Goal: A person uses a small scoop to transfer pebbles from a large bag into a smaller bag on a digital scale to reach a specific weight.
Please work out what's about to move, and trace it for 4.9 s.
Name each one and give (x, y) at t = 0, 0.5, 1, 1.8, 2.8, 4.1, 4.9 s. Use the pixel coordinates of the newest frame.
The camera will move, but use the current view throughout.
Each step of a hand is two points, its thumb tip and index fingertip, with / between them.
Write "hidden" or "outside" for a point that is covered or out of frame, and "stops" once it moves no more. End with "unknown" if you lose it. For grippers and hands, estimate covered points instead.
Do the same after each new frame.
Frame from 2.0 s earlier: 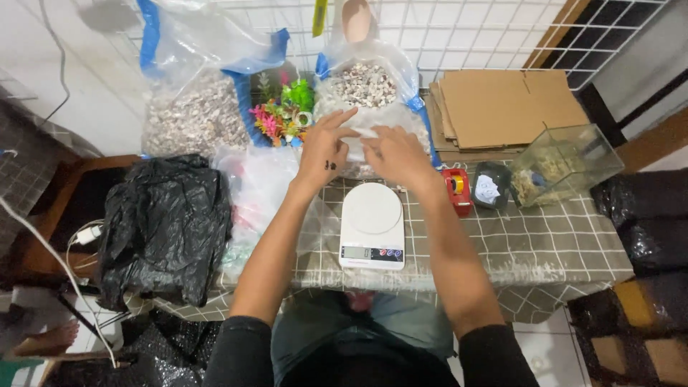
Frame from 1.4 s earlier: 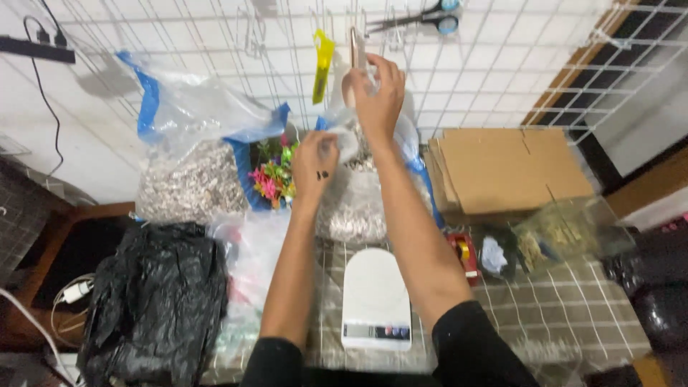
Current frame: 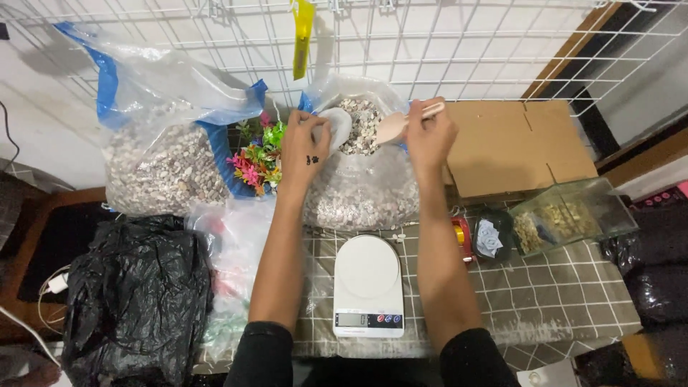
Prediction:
small pale pink scoop: (400, 124) (377, 130) (396, 114) (363, 116) (372, 135) (360, 113) (364, 136)
left hand: (324, 122)/(326, 124) (316, 128)/(327, 125) (322, 130)/(332, 124) (328, 128)/(337, 118) (329, 128)/(337, 114) (334, 128)/(336, 115) (326, 131)/(330, 120)
right hand: (415, 102)/(414, 113) (392, 116)/(388, 120) (423, 96)/(418, 108) (371, 106)/(369, 111) (377, 132)/(384, 134) (365, 121)/(374, 117) (371, 133)/(378, 139)

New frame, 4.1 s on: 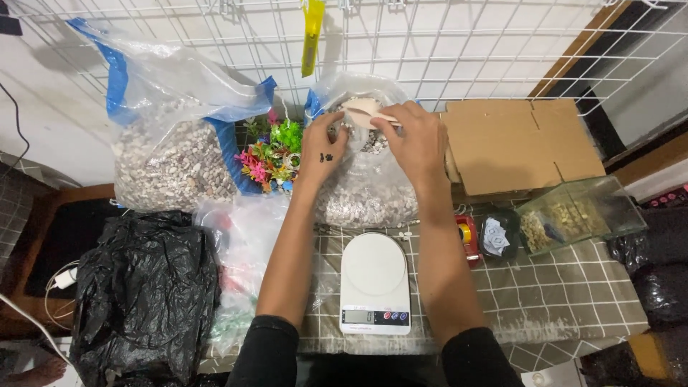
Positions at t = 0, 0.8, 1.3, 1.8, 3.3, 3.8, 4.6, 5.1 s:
small pale pink scoop: (368, 112) (371, 135) (387, 128) (382, 116) (374, 134) (389, 121) (362, 119) (376, 105)
small clear plastic bag: (349, 135) (346, 133) (344, 132) (351, 135) (342, 132) (341, 130) (345, 135) (324, 138)
left hand: (341, 127)/(343, 114) (333, 130)/(337, 119) (336, 129)/(337, 117) (343, 131)/(344, 116) (331, 131)/(335, 114) (327, 129)/(333, 110) (331, 131)/(341, 109) (301, 130)/(320, 118)
right hand: (373, 121)/(382, 116) (378, 132)/(385, 138) (397, 123)/(404, 130) (396, 112)/(403, 116) (378, 130)/(388, 134) (405, 115)/(410, 127) (367, 120)/(378, 120) (389, 115)/(388, 110)

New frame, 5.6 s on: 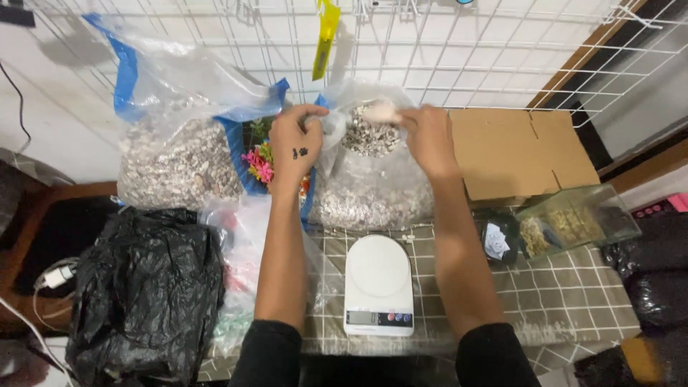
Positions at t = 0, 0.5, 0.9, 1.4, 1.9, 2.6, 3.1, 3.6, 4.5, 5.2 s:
small pale pink scoop: (383, 113) (369, 120) (390, 115) (396, 123) (410, 154) (400, 133) (359, 115) (375, 101) (398, 120) (382, 129)
small clear plastic bag: (330, 133) (336, 137) (338, 134) (348, 168) (355, 181) (342, 183) (341, 184) (345, 178) stops
left hand: (307, 128)/(327, 115) (315, 126)/(334, 117) (317, 128)/(335, 117) (354, 140)/(365, 141) (368, 165)/(371, 164) (354, 166)/(356, 160) (350, 162)/(358, 155) (350, 152)/(360, 151) (363, 151)/(366, 150) (354, 151)/(363, 143)
right hand: (401, 117)/(397, 117) (385, 127)/(375, 121) (407, 123)/(400, 118) (412, 118)/(405, 118) (428, 144)/(428, 146) (416, 121)/(421, 123) (352, 106)/(350, 111) (361, 93)/(372, 79) (389, 88)/(395, 97) (378, 97)/(377, 117)

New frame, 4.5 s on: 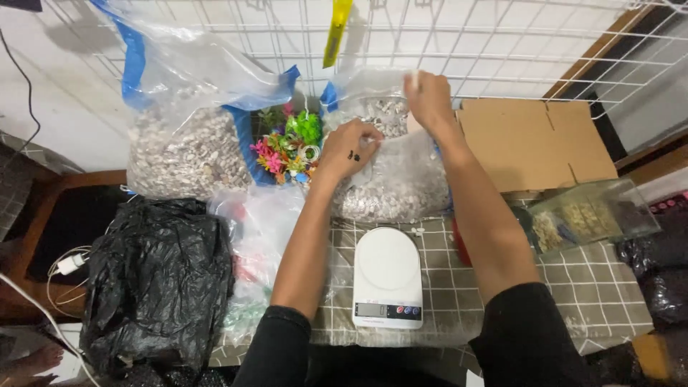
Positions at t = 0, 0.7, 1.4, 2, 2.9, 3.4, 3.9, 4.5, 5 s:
small pale pink scoop: (414, 110) (397, 118) (376, 114) (373, 114) (413, 123) (406, 124) (418, 115) (418, 108) (419, 108)
small clear plastic bag: (360, 172) (359, 167) (353, 164) (338, 174) (358, 156) (357, 163) (375, 141) (378, 144) (367, 142)
left hand: (378, 141)/(381, 139) (369, 141)/(378, 133) (366, 140)/(369, 117) (353, 158)/(360, 140) (364, 130)/(370, 108) (353, 157)/(355, 153) (359, 120)/(369, 124) (365, 132)/(377, 119) (347, 127)/(365, 118)
right hand: (405, 76)/(411, 85) (394, 85)/(392, 106) (362, 108)/(369, 122) (387, 84)/(394, 106) (427, 100)/(430, 97) (427, 105)/(429, 107) (452, 98)/(452, 103) (462, 85)/(463, 85) (452, 81)/(444, 94)

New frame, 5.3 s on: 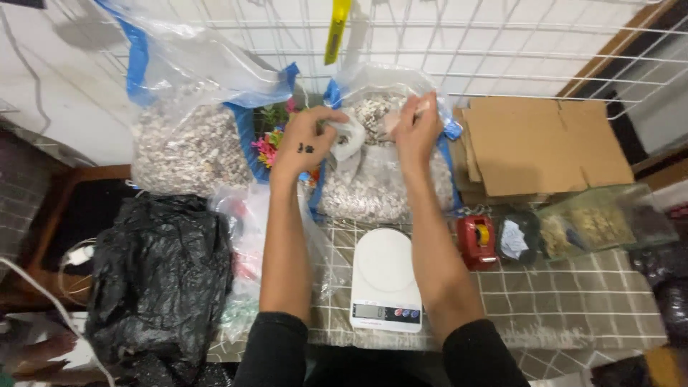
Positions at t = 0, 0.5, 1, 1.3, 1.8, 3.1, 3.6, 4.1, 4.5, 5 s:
small pale pink scoop: (397, 120) (396, 125) (394, 125) (409, 116) (426, 111) (392, 122) (387, 120) (389, 112) (382, 116) (378, 110)
small clear plastic bag: (346, 141) (353, 149) (351, 148) (350, 147) (360, 139) stops
left hand: (326, 130)/(344, 122) (335, 136)/(351, 128) (339, 129)/(348, 124) (339, 127)/(347, 122) (350, 121)/(361, 109) (349, 122)/(365, 109) (347, 119)/(363, 105) (346, 124)/(362, 106) (346, 119)/(360, 101) (355, 125)/(358, 99)
right hand: (416, 95)/(416, 107) (404, 121)/(413, 129) (401, 120)/(407, 127) (421, 115)/(427, 122) (445, 106)/(450, 115) (409, 117)/(419, 123) (400, 117)/(409, 125) (407, 110)/(413, 117) (397, 116)/(405, 121) (391, 113)/(398, 114)

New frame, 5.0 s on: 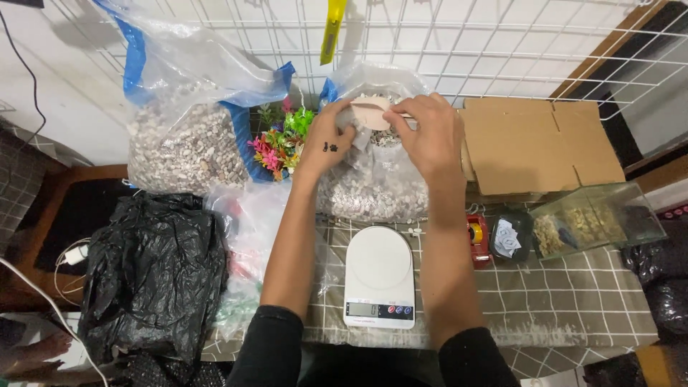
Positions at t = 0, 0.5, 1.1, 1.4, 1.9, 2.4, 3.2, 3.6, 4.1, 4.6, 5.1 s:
small pale pink scoop: (373, 112) (393, 125) (400, 128) (388, 128) (398, 134) (402, 118) (401, 111) (386, 119) (420, 105) (423, 106) (425, 97)
small clear plastic bag: (358, 140) (343, 107) (349, 125) (349, 129) (348, 130) (348, 125) (339, 124) (342, 122) (357, 114) (368, 119) (369, 131)
left hand: (351, 126)/(354, 100) (329, 113)/(341, 79) (332, 121)/(350, 99) (332, 123)/(352, 103) (328, 126)/(352, 107) (327, 124)/(352, 103) (320, 121)/(342, 102) (320, 122)/(343, 101) (340, 117)/(360, 89) (349, 122)/(372, 94) (349, 126)/(370, 112)
right hand: (386, 115)/(393, 116) (394, 119)/(404, 127) (388, 128)/(391, 132) (379, 144)/(385, 126) (395, 148)/(404, 140) (408, 108)/(405, 121) (403, 98)/(405, 114) (401, 110)/(396, 115) (447, 97)/(435, 103) (455, 92)/(438, 100) (463, 86)/(443, 94)

